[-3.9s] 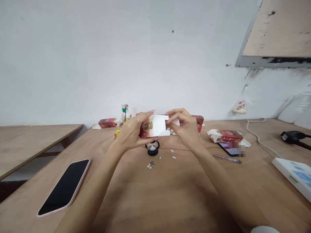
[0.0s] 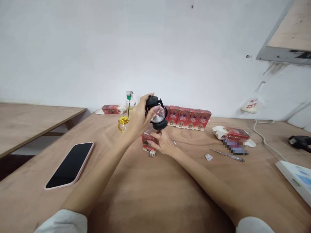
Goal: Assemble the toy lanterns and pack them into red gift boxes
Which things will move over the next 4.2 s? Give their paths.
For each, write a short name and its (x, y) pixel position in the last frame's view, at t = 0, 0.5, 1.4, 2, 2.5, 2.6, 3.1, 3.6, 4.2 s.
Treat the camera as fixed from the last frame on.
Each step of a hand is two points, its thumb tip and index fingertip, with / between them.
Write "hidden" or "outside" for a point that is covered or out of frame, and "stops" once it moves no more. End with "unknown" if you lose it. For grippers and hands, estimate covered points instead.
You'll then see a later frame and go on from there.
black toy lantern: (157, 113) (151, 118) (151, 124) (150, 129) hidden hidden hidden hidden hidden
left hand: (158, 107)/(154, 95) (156, 116)/(152, 105) (153, 128)/(153, 118) (146, 131)/(148, 121) (147, 116)/(149, 113) (147, 116)/(146, 112) (158, 124)/(160, 125) (157, 127)/(157, 126) (156, 130)/(159, 126)
right hand: (149, 142)/(146, 133) (150, 142)/(146, 133) (150, 142)/(148, 133) (147, 139)/(158, 118) (151, 131)/(152, 126) (154, 128)/(154, 127) (151, 131)/(155, 127) (145, 141)/(156, 123) (144, 142)/(154, 123)

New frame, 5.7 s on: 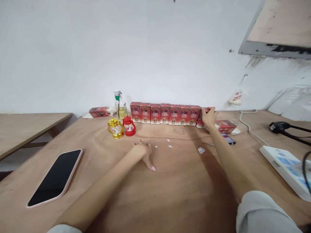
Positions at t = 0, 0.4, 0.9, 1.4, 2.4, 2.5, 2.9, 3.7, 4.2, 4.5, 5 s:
red gift box: (206, 117) (204, 116) (198, 115) (195, 115) stops
red toy lantern: (129, 126) (129, 126) (129, 126) (129, 126) (147, 127) (153, 129) (163, 136) (158, 143) (155, 146) (154, 148) (154, 148)
left hand: (156, 174)/(150, 142) (156, 177)/(150, 141) (157, 174)/(150, 142) (156, 166)/(149, 144) (150, 156)/(144, 154) (150, 155)/(145, 154) (147, 152)/(145, 153) (144, 140)/(146, 142) (152, 144)/(152, 146) (150, 145)/(151, 143) (151, 149)/(153, 149)
right hand: (202, 108)/(208, 109) (204, 107)/(205, 108) (198, 108)/(198, 107) (136, 117)/(132, 105) (157, 123)/(155, 128) (160, 129)/(158, 131) (157, 149)/(159, 140) (152, 154)/(154, 141) (151, 157)/(153, 143) stops

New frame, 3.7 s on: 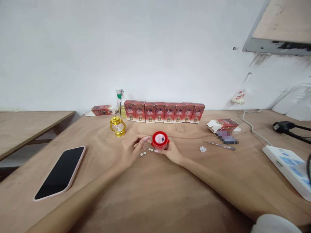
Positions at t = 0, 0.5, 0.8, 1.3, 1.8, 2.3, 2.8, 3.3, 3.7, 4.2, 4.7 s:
red toy lantern: (160, 140) (158, 143) (157, 145) (157, 145) (160, 141) (163, 140) (163, 145) (164, 143) (164, 140) (158, 150) (159, 149)
left hand: (146, 138)/(148, 140) (154, 142)/(154, 144) (152, 143)/(153, 141) (152, 146)/(154, 147) (148, 137)/(147, 139) (149, 143)/(155, 146) (152, 150)/(157, 149) (151, 151)/(157, 151) (153, 155)/(155, 146) (152, 144)/(153, 145) (154, 150)/(157, 151)
right hand: (153, 152)/(156, 139) (153, 155)/(154, 141) (153, 155)/(154, 142) (153, 154)/(153, 142) (155, 150)/(158, 139) (171, 141)/(163, 134) (165, 139)/(159, 142) (168, 141)/(162, 136) (167, 142)/(167, 133) (153, 154)/(157, 145) (154, 154)/(158, 144)

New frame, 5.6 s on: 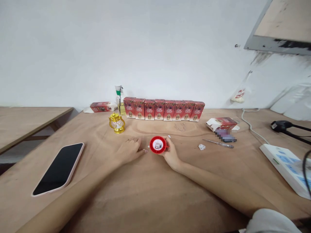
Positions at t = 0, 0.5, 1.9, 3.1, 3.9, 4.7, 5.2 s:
silver button battery: hidden hidden hidden hidden (139, 130) (155, 145) hidden
left hand: (147, 149)/(141, 149) (143, 147)/(144, 146) (153, 146)/(155, 145) (141, 150)/(141, 148) (140, 128)/(138, 131) (154, 144)/(153, 145) (154, 148)/(157, 148)

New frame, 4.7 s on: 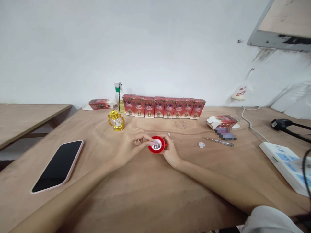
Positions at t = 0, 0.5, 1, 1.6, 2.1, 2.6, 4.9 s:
left hand: (154, 142)/(153, 143) (153, 146)/(157, 146) (152, 145)/(156, 145) (157, 144)/(152, 140) (157, 144)/(149, 139) (158, 144)/(150, 139) (187, 144)/(189, 143)

